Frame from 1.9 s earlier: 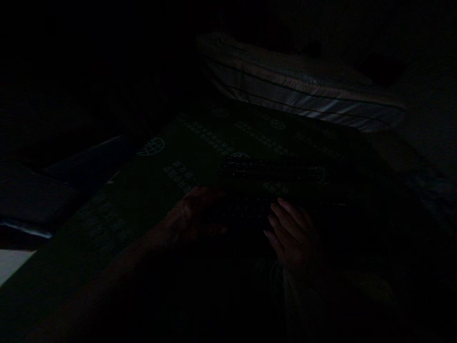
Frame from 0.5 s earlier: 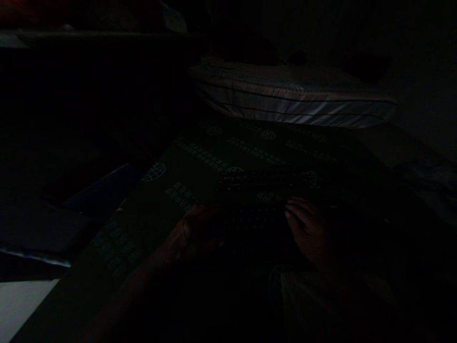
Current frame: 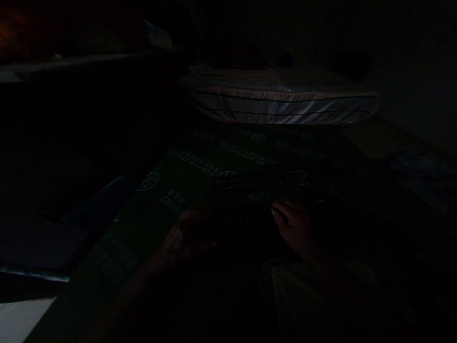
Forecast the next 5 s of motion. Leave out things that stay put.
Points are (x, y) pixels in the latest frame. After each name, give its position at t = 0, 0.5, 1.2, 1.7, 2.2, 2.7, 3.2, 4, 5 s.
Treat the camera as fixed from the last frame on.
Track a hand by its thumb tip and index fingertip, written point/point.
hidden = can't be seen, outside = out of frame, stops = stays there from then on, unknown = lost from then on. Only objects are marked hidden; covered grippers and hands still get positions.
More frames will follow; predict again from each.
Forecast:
left hand: (216, 239)/(214, 211) (215, 245)/(214, 212) (201, 250)/(203, 218) (219, 247)/(216, 214) (216, 244)/(216, 212) (197, 247)/(199, 217) (206, 242)/(203, 215) (215, 241)/(225, 233) (236, 235)/(228, 231)

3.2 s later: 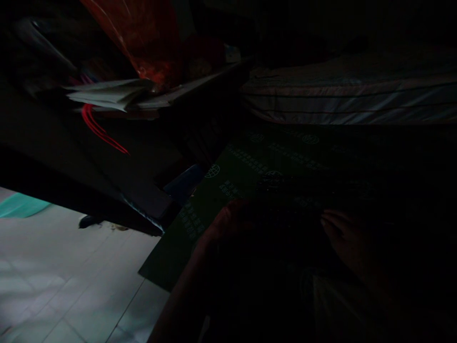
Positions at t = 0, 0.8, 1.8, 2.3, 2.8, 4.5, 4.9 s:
left hand: (252, 224)/(252, 202) (260, 226)/(268, 222) (279, 227)/(272, 221) (278, 227)/(271, 220) (251, 205)/(249, 204) (243, 225)/(245, 205) (254, 222)/(257, 203)

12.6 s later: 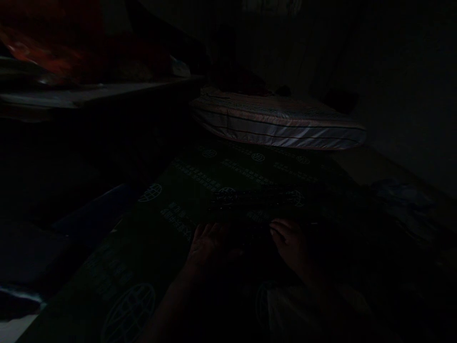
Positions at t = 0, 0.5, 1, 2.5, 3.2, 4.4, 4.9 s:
right hand: (274, 230)/(267, 228) (274, 230)/(268, 227) (272, 230)/(266, 228) (265, 188)/(261, 187) (264, 187)/(262, 187) (267, 248)/(261, 244) (265, 248)/(260, 246)

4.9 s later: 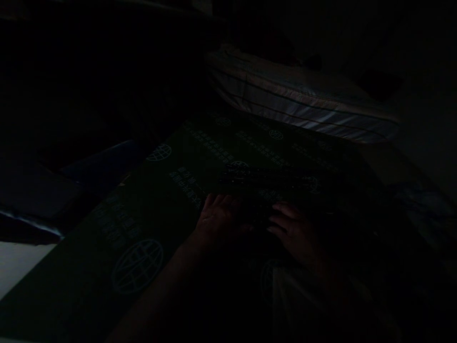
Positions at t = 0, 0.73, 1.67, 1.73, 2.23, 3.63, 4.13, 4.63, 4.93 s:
left hand: (251, 225)/(242, 201) (250, 225)/(242, 201) (265, 225)/(271, 216) (264, 224)/(270, 216) (263, 222)/(271, 216) (239, 204)/(242, 201) (241, 206)/(243, 205) (262, 226)/(267, 222) (264, 235)/(271, 228)

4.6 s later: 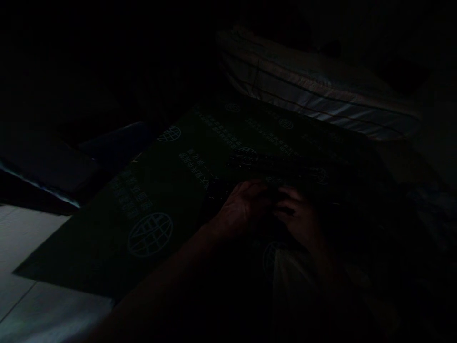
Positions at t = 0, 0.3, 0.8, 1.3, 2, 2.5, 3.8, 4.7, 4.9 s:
left hand: (266, 208)/(271, 205) (268, 217)/(275, 211) stops
right hand: (275, 210)/(273, 209) (275, 209)/(273, 209) (274, 209)/(271, 209) (275, 211)/(268, 210) (300, 200)/(293, 196) (303, 198)/(296, 195) (308, 175)/(302, 174) (293, 156)/(288, 154) (291, 158)/(287, 154)

